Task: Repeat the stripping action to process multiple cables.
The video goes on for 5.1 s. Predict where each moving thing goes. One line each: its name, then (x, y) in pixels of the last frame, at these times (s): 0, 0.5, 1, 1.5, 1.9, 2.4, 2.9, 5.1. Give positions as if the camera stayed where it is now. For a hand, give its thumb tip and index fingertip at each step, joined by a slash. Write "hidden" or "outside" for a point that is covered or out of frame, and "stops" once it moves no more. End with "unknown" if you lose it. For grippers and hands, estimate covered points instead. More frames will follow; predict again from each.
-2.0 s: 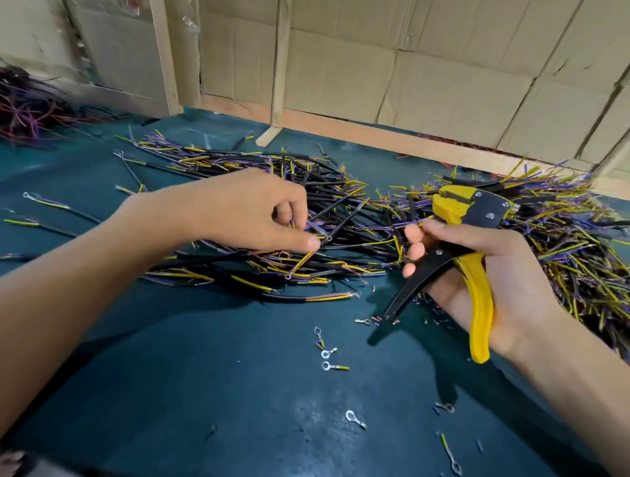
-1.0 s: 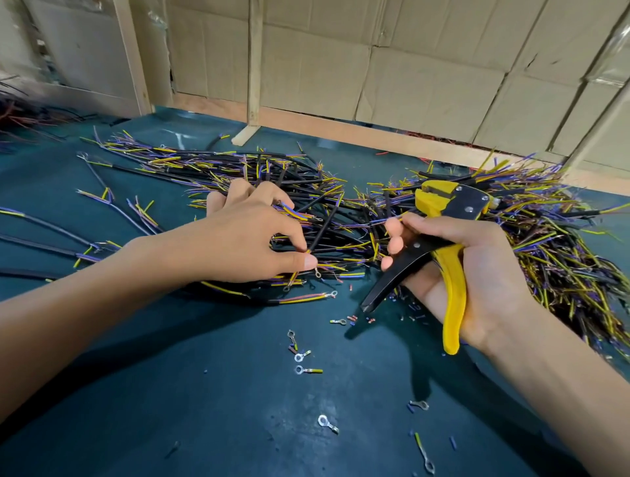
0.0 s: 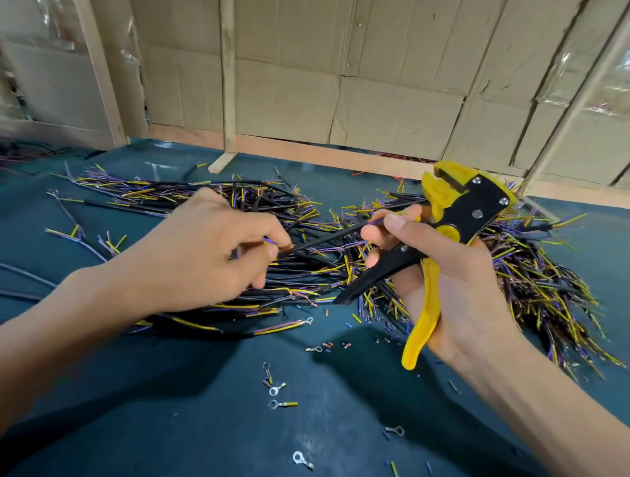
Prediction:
yellow and black wire stripper: (445, 239) (429, 251) (407, 264) (377, 274) (346, 278) (360, 288) (363, 289) (416, 260)
short black multi-wire cable: (310, 243) (309, 257) (282, 282) (264, 262) (242, 245) (256, 232) (265, 231) (291, 255)
left hand: (284, 243)/(286, 256) (333, 257)/(330, 274) (327, 245)/(332, 260) (303, 205)/(320, 209) (272, 191)/(289, 200) (289, 211)/(311, 199) (301, 216)/(313, 194) (313, 247)/(324, 231)
right hand: (387, 228)/(405, 224) (368, 233)/(387, 230) (349, 252)/(360, 239) (336, 261)/(315, 272) (296, 281)/(279, 278) (317, 281)/(281, 296) (317, 288)/(299, 316) (344, 274)/(339, 251)

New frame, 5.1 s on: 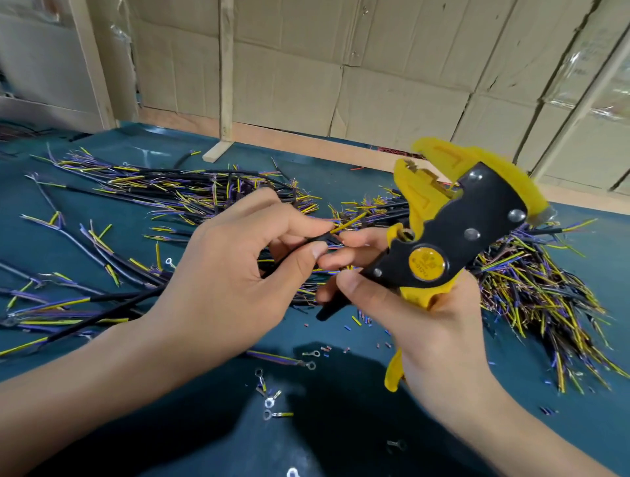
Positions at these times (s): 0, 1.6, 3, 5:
yellow and black wire stripper: (427, 264) (400, 261) (480, 221) hidden
short black multi-wire cable: (290, 254) (285, 222) hidden hidden
left hand: (315, 246)/(327, 228) (307, 216)/(321, 183) (296, 260)/(281, 261) unknown
right hand: (348, 276)/(343, 250) (353, 323)/(336, 326) (404, 243)/(411, 223) unknown

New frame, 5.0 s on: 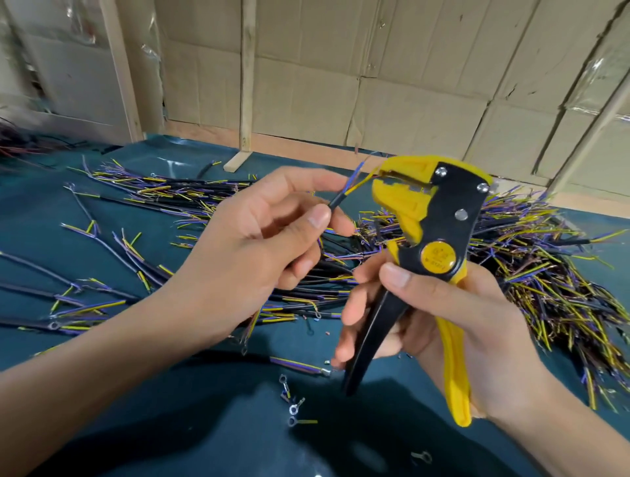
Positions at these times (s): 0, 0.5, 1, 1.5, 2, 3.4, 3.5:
yellow and black wire stripper: hidden hidden hidden (426, 268) (428, 266) (485, 255) (475, 252)
short black multi-wire cable: hidden hidden hidden (316, 222) (311, 223) (321, 243) (322, 249)

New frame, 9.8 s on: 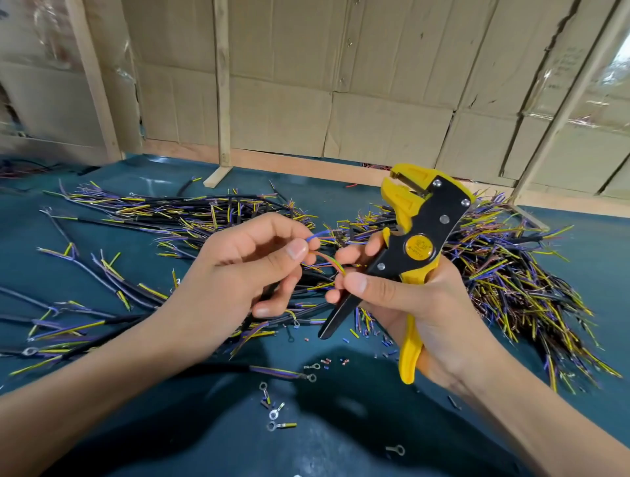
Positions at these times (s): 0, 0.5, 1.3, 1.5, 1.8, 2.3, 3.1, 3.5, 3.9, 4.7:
yellow and black wire stripper: (417, 250) (419, 250) (428, 252) (417, 256) (403, 265) (386, 269) (384, 287) (381, 281) (374, 294) (398, 269)
short black multi-wire cable: (274, 283) (271, 268) (280, 277) (280, 284) (283, 274) (237, 227) (236, 234) (235, 236) (253, 253) (285, 283)
left hand: (301, 252)/(316, 255) (316, 253)/(320, 247) (313, 252)/(330, 253) (317, 250)/(325, 241) (309, 249)/(313, 239) (278, 215)/(276, 196) (290, 230)/(278, 193) (267, 212)/(277, 202) unknown
right hand: (345, 287)/(358, 258) (346, 285)/(359, 252) (347, 264)/(363, 254) (343, 277)/(363, 262) (330, 288)/(349, 271) (328, 286)/(323, 297) (331, 318)/(345, 338) (337, 302)/(322, 307) (328, 308)/(322, 321) (338, 271)/(337, 272)

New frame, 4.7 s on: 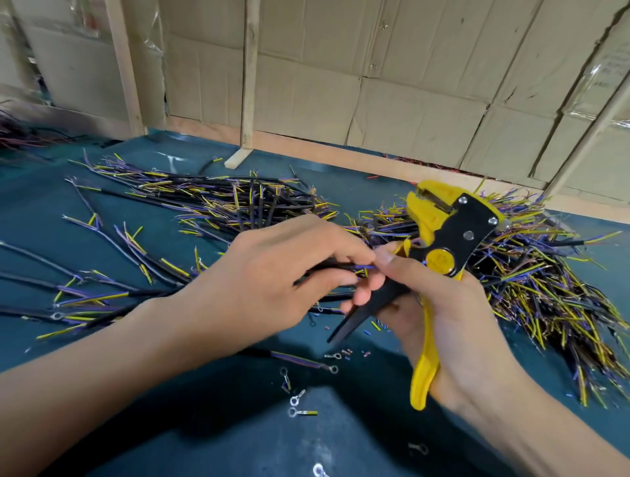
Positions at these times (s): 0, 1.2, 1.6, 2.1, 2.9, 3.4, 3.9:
yellow and black wire stripper: (439, 263) (462, 243) (482, 256) (487, 256) (457, 260) (442, 270) (438, 272)
short black multi-wire cable: hidden hidden (331, 264) (327, 284) (306, 279) (301, 280) (300, 293)
left hand: (344, 270)/(360, 250) (309, 305)/(307, 301) (343, 260)/(345, 267) (359, 251)/(382, 252) (360, 247)/(368, 246) (347, 237)/(371, 237) (351, 244)/(365, 237)
right hand: (372, 260)/(371, 261) (423, 242)/(423, 227) (431, 241)/(426, 229) (415, 248)/(401, 248) (390, 256)/(382, 259) (377, 265)/(371, 268) (373, 270)/(371, 273)

